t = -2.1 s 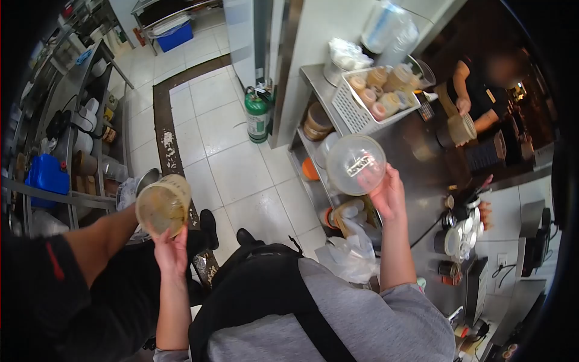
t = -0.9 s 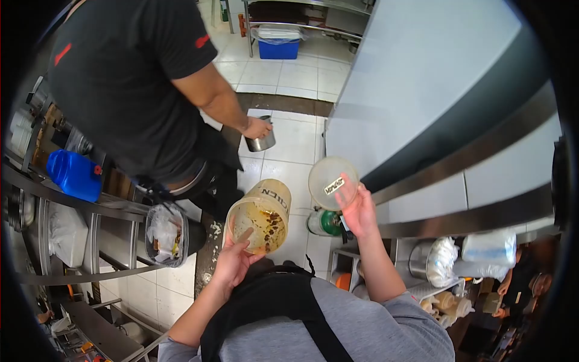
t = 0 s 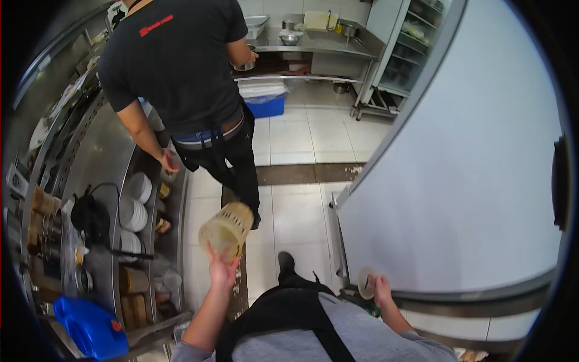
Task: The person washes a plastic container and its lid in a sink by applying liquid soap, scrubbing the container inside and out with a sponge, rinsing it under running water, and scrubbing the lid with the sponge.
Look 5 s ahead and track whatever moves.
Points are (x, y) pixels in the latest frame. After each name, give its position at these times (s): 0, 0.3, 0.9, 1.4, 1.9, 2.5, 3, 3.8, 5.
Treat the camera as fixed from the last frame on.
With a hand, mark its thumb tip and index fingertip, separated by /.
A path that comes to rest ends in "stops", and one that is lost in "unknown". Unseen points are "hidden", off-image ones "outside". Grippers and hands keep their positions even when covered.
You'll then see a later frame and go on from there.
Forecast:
plastic container labelled KITCHEN: (225, 232) (193, 247) (206, 163) (278, 70) (296, 40) (307, 18) (309, 24) (303, 25) (316, 24)
round clear plastic lid: (366, 282) (352, 210) (337, 150) (328, 87) (321, 51) (304, 41) stops
left hand: (215, 251)/(209, 241) (185, 250)/(178, 246) (198, 162)/(196, 162) (267, 69)/(266, 68) (285, 37)/(285, 40) (300, 16)/(299, 17) (308, 21)/(303, 22) (306, 23)/(300, 25) (316, 22)/(309, 22)
right hand: (376, 276)/(373, 277) (354, 206)/(356, 210) (340, 155)/(341, 154) (347, 158)/(349, 158) (323, 51)/(323, 50) (319, 41)/(319, 39) (325, 40)/(323, 40) (350, 29)/(348, 34) (331, 30)/(335, 26)

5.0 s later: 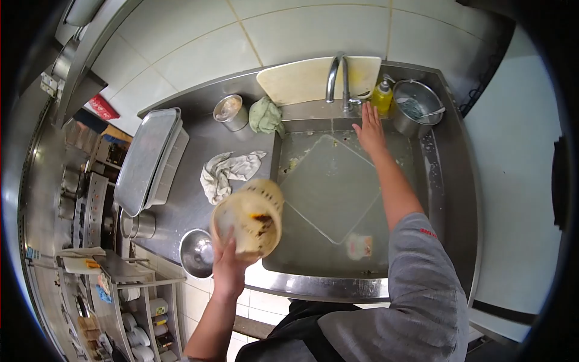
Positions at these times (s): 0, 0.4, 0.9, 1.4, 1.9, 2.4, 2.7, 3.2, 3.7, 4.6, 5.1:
plastic container labelled KITCHEN: (248, 220) (306, 164) (318, 138) (319, 129) (332, 155) (330, 163) (326, 157) (331, 163) (345, 138) (306, 174) (251, 185)
left hand: (232, 239)/(217, 222) (290, 173)/(282, 158) (305, 144)/(295, 127) (309, 138)/(297, 122) (330, 109)/(323, 104) (309, 127)/(312, 125) (301, 138)/(315, 141) (317, 129)/(323, 137) (324, 137)/(329, 119) (280, 205)/(310, 208) (240, 209)/(227, 181)
right hand: (355, 123)/(368, 103) (352, 133)/(356, 110) (340, 109)/(340, 104) (327, 133)/(328, 130) (324, 132)/(326, 131) (336, 128)/(337, 130) (350, 144)/(345, 146) (323, 121)/(330, 127) (399, 100)/(400, 96) (418, 103)/(419, 98) (360, 106)/(368, 94)

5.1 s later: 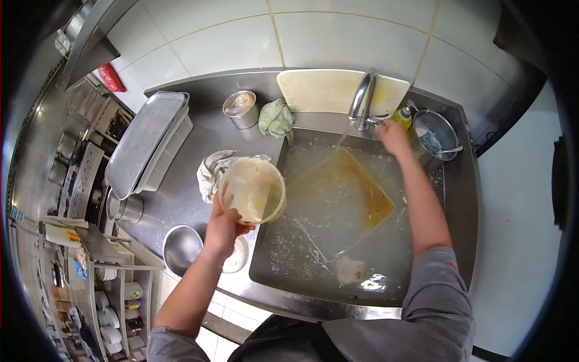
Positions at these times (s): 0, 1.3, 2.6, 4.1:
plastic container labelled KITCHEN: (252, 191) (230, 204) stops
yellow liquid soap pump bottle: (404, 118) (184, 215) (154, 183) (191, 211)
left hand: (238, 217)/(228, 184) (149, 231)/(175, 214) (124, 193)/(132, 182) (192, 220)/(175, 200)
right hand: (378, 128)/(388, 117) (189, 188)/(202, 187) (129, 136)/(138, 136) (424, 136)/(427, 133)

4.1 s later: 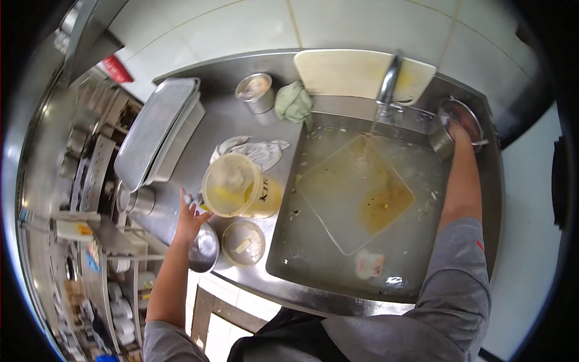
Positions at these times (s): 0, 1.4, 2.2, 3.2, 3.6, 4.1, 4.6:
plastic container labelled KITCHEN: (241, 187) (273, 204) (264, 217) (267, 214) (267, 212) (274, 211) (275, 209)
left hand: (206, 211)/(187, 190) (257, 255)/(249, 220) (264, 209)/(273, 197) (260, 209)/(270, 197) (261, 207)/(270, 195) (264, 203)/(272, 191) (267, 203)/(273, 191)
right hand: (447, 125)/(449, 121) (258, 202)/(259, 188) unknown

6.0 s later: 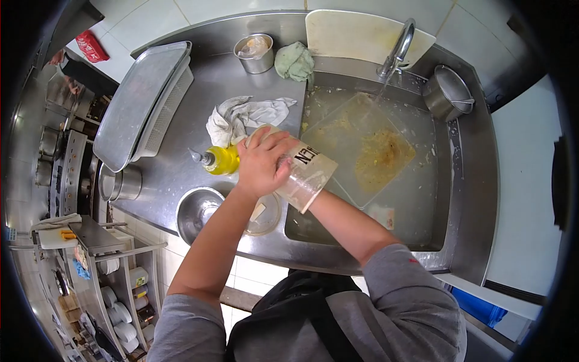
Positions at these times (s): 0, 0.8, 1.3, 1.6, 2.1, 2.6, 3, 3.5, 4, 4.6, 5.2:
plastic container labelled KITCHEN: (295, 168) (305, 168) (304, 168) (306, 165) (308, 160) (301, 164) (298, 164) (296, 166) (301, 169) (300, 171) (291, 169)
pale blue sponge: hidden hidden hidden (323, 189) (335, 170) (331, 191) (326, 180) (322, 203) (330, 197) (335, 171) (312, 202)
left hand: (288, 163)/(295, 144) (298, 158)/(305, 140) (300, 157)/(306, 140) (304, 153)/(309, 136) (301, 154)/(303, 134) (303, 154)/(300, 136) (306, 156)/(308, 139) (300, 152)/(302, 138) (313, 164)/(316, 144) (312, 166)/(314, 148) (297, 156)/(307, 144)
right hand: (260, 168)/(260, 152) (290, 152)/(272, 147) (299, 171)/(295, 157) (328, 160)/(307, 161) (338, 143)/(325, 149) (314, 190)/(319, 177) (317, 173)/(322, 169) (308, 196)/(310, 187) (318, 184)/(326, 179) (330, 147)/(320, 152) (313, 166)/(293, 165)

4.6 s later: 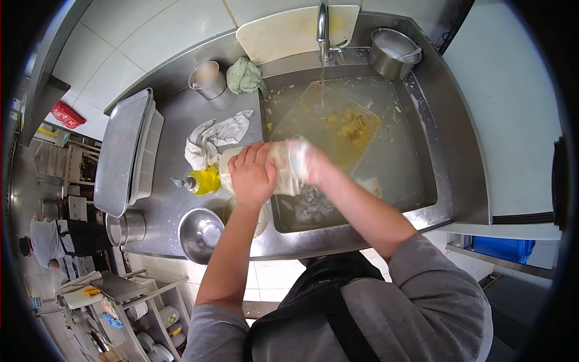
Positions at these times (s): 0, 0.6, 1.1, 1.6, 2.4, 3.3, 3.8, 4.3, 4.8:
plastic container labelled KITCHEN: (266, 168) (259, 170) (257, 172) (257, 177) (258, 179) (264, 176) (267, 159) (261, 161) (321, 134)
pale blue sponge: (299, 159) (288, 193) hidden hidden hidden hidden (303, 181) (297, 151) (306, 73)
left hand: (272, 161)/(270, 145) (258, 156)/(264, 144) (256, 172)/(264, 154) (257, 187)/(256, 168) (253, 170)/(255, 154) (256, 166)/(257, 153) (265, 162)/(255, 146) (270, 157)/(260, 138) (311, 120)/(301, 111)
right hand: (286, 139)/(281, 147) (278, 161)/(262, 166) (243, 172)/(236, 167) (242, 179)/(234, 173) (237, 178)/(229, 171) (273, 201)/(268, 191) (288, 180)/(291, 166) (282, 151)/(290, 139) (302, 62)/(298, 66)

